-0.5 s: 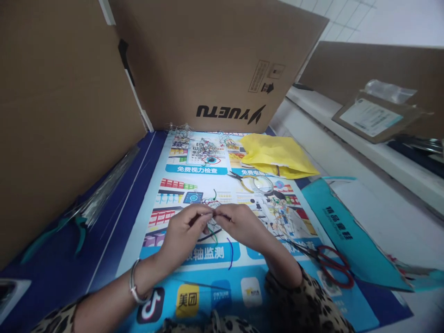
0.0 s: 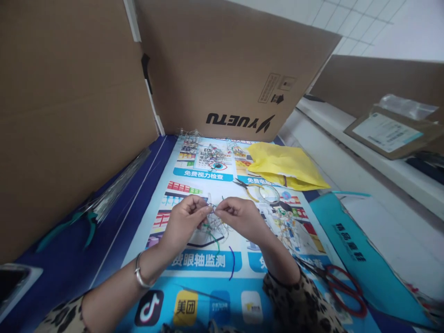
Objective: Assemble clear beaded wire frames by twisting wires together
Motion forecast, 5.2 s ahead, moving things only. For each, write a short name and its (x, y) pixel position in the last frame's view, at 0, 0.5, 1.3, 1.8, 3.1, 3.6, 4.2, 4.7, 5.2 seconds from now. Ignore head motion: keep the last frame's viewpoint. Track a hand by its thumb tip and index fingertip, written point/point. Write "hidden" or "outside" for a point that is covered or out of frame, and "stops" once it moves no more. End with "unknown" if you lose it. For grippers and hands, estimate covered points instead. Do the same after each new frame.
clear beaded wire frame: (212, 214) (215, 220) (213, 217) (211, 217) (214, 212) (214, 219) (211, 224) (211, 220) (210, 218)
left hand: (211, 206)/(205, 209) (215, 214)/(211, 218) (213, 213)/(208, 217) (209, 216)/(206, 216) (202, 214)/(205, 222) (211, 212)/(208, 214) (208, 221)/(209, 225) (209, 217)/(207, 222) (206, 215)/(204, 218)
right hand: (218, 212)/(217, 216) (221, 216)/(219, 220) (219, 215)/(213, 218) (220, 221)/(215, 225) (225, 209)/(224, 211) (222, 213)/(220, 215) (219, 222)/(215, 227) (217, 217)/(214, 221) (217, 221)/(213, 226)

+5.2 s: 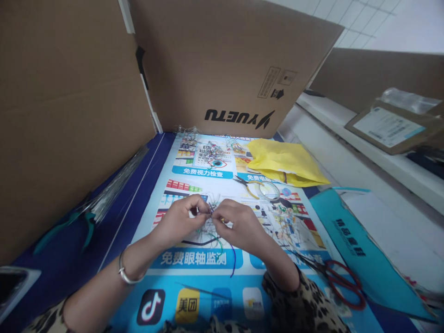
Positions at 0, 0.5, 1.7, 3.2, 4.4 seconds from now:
clear beaded wire frame: (210, 216) (212, 222) (207, 216) (192, 211) (200, 197)
left hand: (207, 214)/(204, 216) (205, 212)/(209, 218) (197, 206)/(201, 210) (182, 202)/(187, 200) (191, 199)/(188, 199)
right hand: (218, 219)/(213, 224) (218, 213)/(211, 213) (222, 210)/(220, 210) (240, 255)/(242, 256) (224, 251)/(223, 250)

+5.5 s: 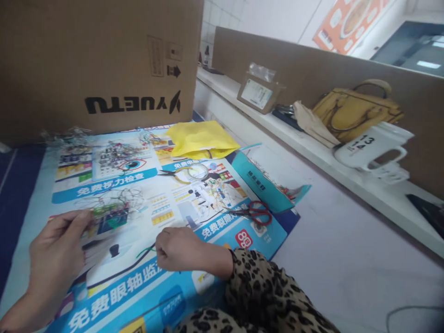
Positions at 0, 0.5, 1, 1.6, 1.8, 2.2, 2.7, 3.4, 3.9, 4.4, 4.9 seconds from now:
clear beaded wire frame: hidden hidden (132, 226) (133, 231) (136, 231) (138, 236) (122, 239) (137, 236) (137, 236) (141, 237) (146, 238)
right hand: (160, 254)/(161, 250) (155, 257)/(159, 254) (157, 240)/(159, 237) (165, 228)/(159, 229) (156, 237)/(157, 235) (159, 231)/(158, 238) (160, 231)/(158, 239) (159, 231)/(159, 238) (158, 234)/(170, 235) (160, 231)/(172, 234) (158, 232)/(167, 238)

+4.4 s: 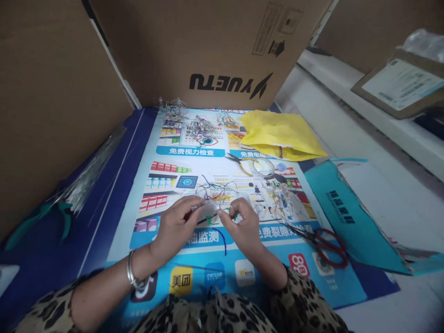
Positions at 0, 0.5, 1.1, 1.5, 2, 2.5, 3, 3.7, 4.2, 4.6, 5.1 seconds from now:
clear beaded wire frame: (209, 208) (212, 211) (210, 206) (210, 202) (211, 208) (212, 213) (213, 215) (212, 216) (213, 217) stops
left hand: (199, 208)/(204, 205) (210, 212)/(209, 211) (204, 206)/(197, 202) (201, 206)/(196, 203) (203, 212)/(203, 208) (204, 217)/(208, 213) (205, 226)/(212, 222) (208, 229)/(212, 224) (208, 230)/(214, 225) (209, 229)/(215, 224) (207, 227)/(212, 221)
right hand: (223, 210)/(234, 219) (221, 210)/(228, 219) (227, 209)/(229, 216) (239, 209)/(231, 205) (226, 225)/(219, 222) (221, 233)/(207, 231) (222, 229)/(211, 228) (218, 228)/(212, 220) (218, 225)/(216, 229) (219, 222)/(219, 231) (230, 225)/(231, 230)

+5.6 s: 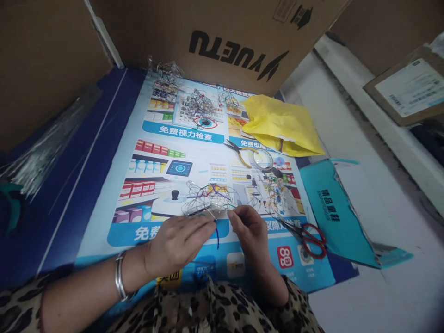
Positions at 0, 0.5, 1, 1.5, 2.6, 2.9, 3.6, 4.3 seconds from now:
right hand: (231, 213)/(234, 220) (232, 210)/(234, 213) (229, 212)/(230, 210) (231, 211)/(231, 213) (227, 217)/(224, 220) (226, 219)/(221, 213) (224, 230)/(229, 198) (226, 220)/(221, 211)

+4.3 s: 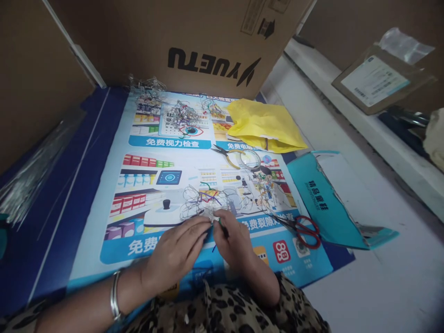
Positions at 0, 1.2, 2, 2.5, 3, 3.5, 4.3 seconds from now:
clear beaded wire frame: (210, 216) (202, 235) (201, 232) (201, 231) (201, 231) (201, 232) (207, 225)
left hand: (201, 236)/(210, 226) (199, 278)/(217, 258) (196, 267)/(213, 249) (196, 263)/(212, 248) (195, 263)/(211, 249) (198, 267)/(211, 253) (205, 241)/(210, 236)
right hand: (218, 222)/(213, 215) (229, 234)/(224, 230) (231, 224)/(227, 226) (229, 229)/(227, 229) (228, 234)/(227, 232) (227, 234)/(226, 234) (216, 233)/(206, 231)

